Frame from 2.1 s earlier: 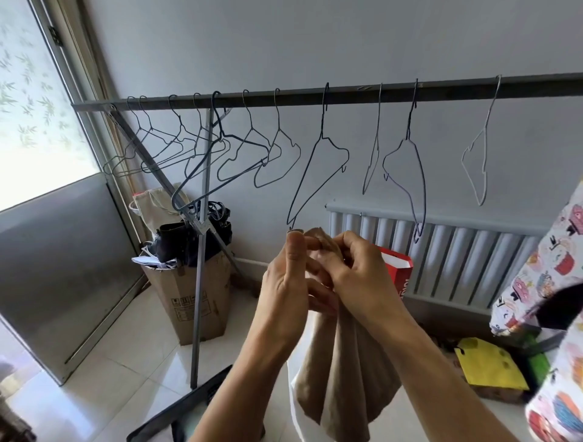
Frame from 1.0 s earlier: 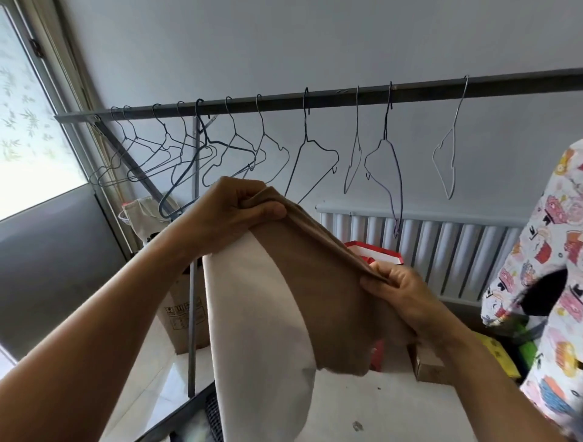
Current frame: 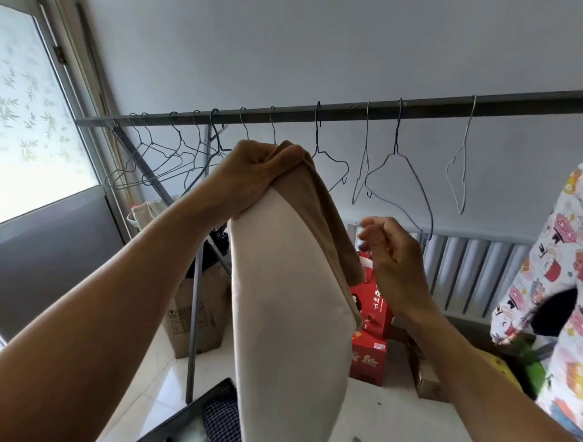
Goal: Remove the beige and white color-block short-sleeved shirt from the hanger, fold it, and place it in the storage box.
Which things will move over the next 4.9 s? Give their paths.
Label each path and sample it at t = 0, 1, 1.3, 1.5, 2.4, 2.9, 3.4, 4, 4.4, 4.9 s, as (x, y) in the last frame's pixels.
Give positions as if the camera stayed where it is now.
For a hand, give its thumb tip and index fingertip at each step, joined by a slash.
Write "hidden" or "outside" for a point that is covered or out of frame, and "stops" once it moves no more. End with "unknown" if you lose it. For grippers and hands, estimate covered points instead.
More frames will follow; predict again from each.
beige and white color-block shirt: (291, 292) (318, 306) (323, 331) (309, 342) (320, 333) (323, 311) (310, 324) (322, 320) (315, 313) (299, 326)
left hand: (304, 147)/(295, 173) (249, 214)/(303, 245) (296, 263)/(260, 218) (291, 271)/(291, 250) (282, 246)/(291, 257) (294, 286)/(297, 272) (283, 267)/(275, 249) (290, 302)/(286, 242) (273, 268)/(278, 253) (263, 266)/(275, 275)
right hand: (359, 227)/(353, 221) (317, 257)/(315, 243) (320, 264)/(320, 249) (323, 276)/(343, 232) (326, 252)/(322, 257) (349, 227)/(332, 245) (338, 276)/(329, 266) (350, 260)/(340, 259) (349, 260)/(328, 261) (343, 242)/(337, 250)

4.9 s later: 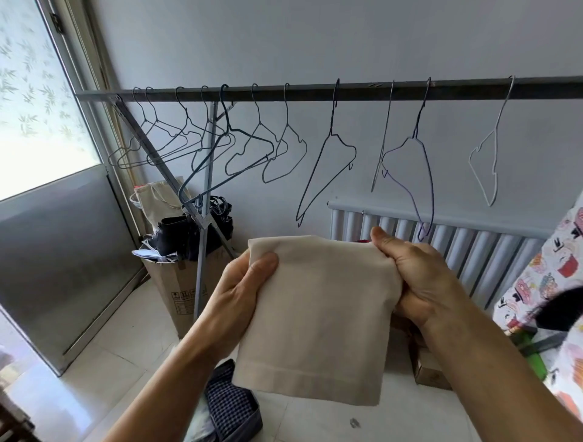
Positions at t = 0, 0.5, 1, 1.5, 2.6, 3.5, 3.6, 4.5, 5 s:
beige and white color-block shirt: (319, 319) (300, 308) (217, 286) (125, 282) (120, 333) (172, 392) (177, 398) (184, 406) (167, 381)
left hand: (283, 255)/(296, 265) (252, 259)/(270, 267) (194, 258)/(211, 262) (136, 273)/(129, 280) (112, 348)/(119, 354) (171, 402)/(178, 406) (174, 412)/(181, 415) (177, 432)/(179, 422) (183, 399)/(185, 396)
right hand: (366, 231)/(358, 240) (338, 232)/(349, 212) (293, 231)/(252, 263) (179, 264)/(179, 269) (151, 332)/(150, 332) (195, 397)/(200, 392) (200, 402)/(205, 396) (204, 404)/(212, 391) (197, 381)/(199, 384)

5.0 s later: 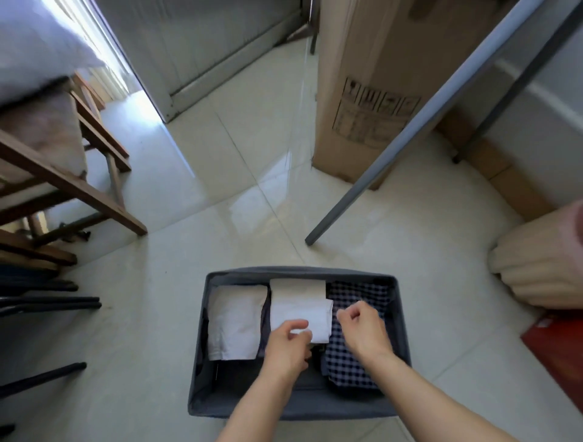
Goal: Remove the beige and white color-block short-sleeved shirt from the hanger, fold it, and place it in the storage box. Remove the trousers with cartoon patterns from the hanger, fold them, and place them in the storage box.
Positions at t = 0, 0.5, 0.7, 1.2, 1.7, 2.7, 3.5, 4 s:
left hand: (306, 332)/(310, 323) (373, 381)/(384, 368) outside unknown
right hand: (341, 309)/(343, 319) (453, 386)/(447, 405) outside unknown

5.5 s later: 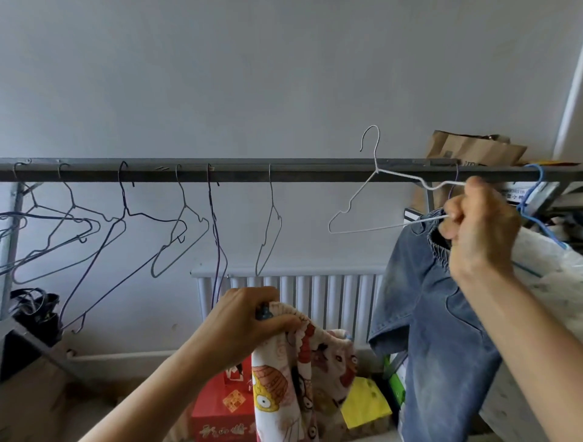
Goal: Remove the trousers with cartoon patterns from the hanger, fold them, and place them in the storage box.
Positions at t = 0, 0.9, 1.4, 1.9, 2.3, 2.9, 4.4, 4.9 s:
cartoon-patterned trousers: (296, 378) (204, 396) (122, 423) outside outside outside outside outside
white wire hanger: (392, 197) (318, 230) (318, 230) (318, 230) (318, 230) (318, 230) hidden hidden
left hand: (300, 318)/(274, 325) (219, 286)/(215, 310) (145, 345)/(160, 289) (80, 365)/(81, 366) (87, 360)/(64, 376) (32, 342)/(39, 349) outside outside
right hand: (461, 182)/(467, 205) (309, 278)/(324, 271) (183, 298)/(187, 314) (150, 303)/(158, 307) (102, 327)/(143, 325) outside/(37, 365) outside outside

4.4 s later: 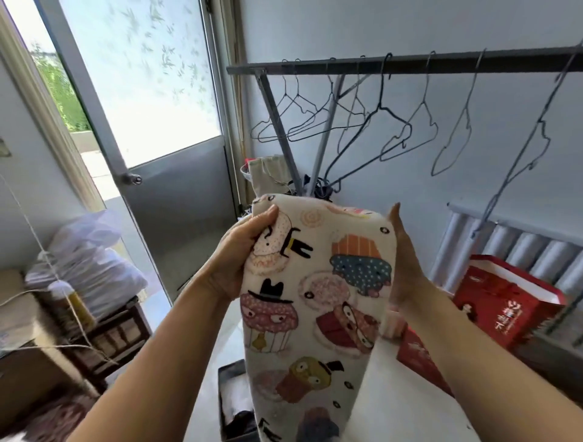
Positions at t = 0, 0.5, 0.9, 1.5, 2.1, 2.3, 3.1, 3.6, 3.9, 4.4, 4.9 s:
cartoon-patterned trousers: (314, 305) (258, 254) (260, 269) (273, 265) (278, 255) (281, 256) (280, 262) (277, 261) (271, 258) (275, 275) (268, 267)
left hand: (274, 210)/(297, 215) (194, 159)/(252, 178) (233, 209)/(241, 210) (241, 215)/(229, 188) (244, 217)/(236, 200) (249, 218)/(239, 206) (288, 172)/(257, 177) (258, 246)/(259, 242) (251, 242)/(250, 235) (240, 236)/(226, 223) (235, 222)/(208, 213)
right hand: (391, 204)/(327, 213) (286, 210)/(276, 209) (274, 228)/(271, 211) (298, 209)/(304, 188) (305, 206)/(306, 194) (312, 199)/(312, 190) (266, 229)/(285, 197) (297, 196)/(290, 198) (300, 190)/(282, 198) (295, 219)/(312, 199) (283, 248)/(312, 198)

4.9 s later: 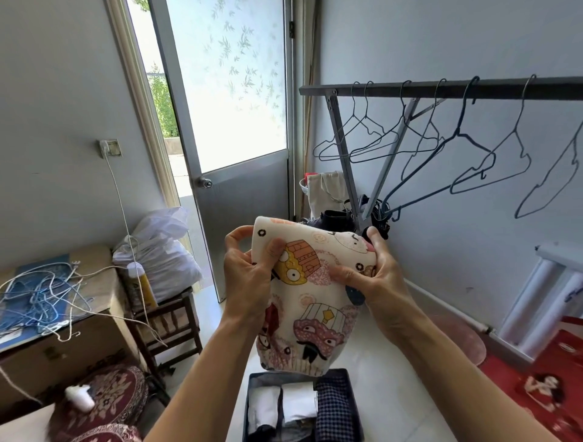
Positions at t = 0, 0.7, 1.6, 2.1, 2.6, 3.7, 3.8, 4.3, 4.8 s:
cartoon-patterned trousers: (310, 292) (327, 278) (340, 255) (346, 261) (314, 296) (275, 268) (278, 288) (293, 365) (298, 401)
left hand: (283, 242)/(260, 228) (311, 247)/(261, 203) (376, 321)/(340, 243) (378, 304)/(339, 252) (299, 297)/(316, 292) (249, 258)/(262, 266) (262, 269)/(269, 280) (283, 345)/(280, 361) (284, 398)/(278, 400)
right hand: (327, 276)/(367, 225) (346, 252)/(397, 196) (340, 251)/(345, 251) (348, 244)/(349, 253) (314, 292)/(317, 271) (284, 259)/(284, 270) (288, 273)/(287, 283) (296, 350)/(297, 359) (305, 397)/(304, 397)

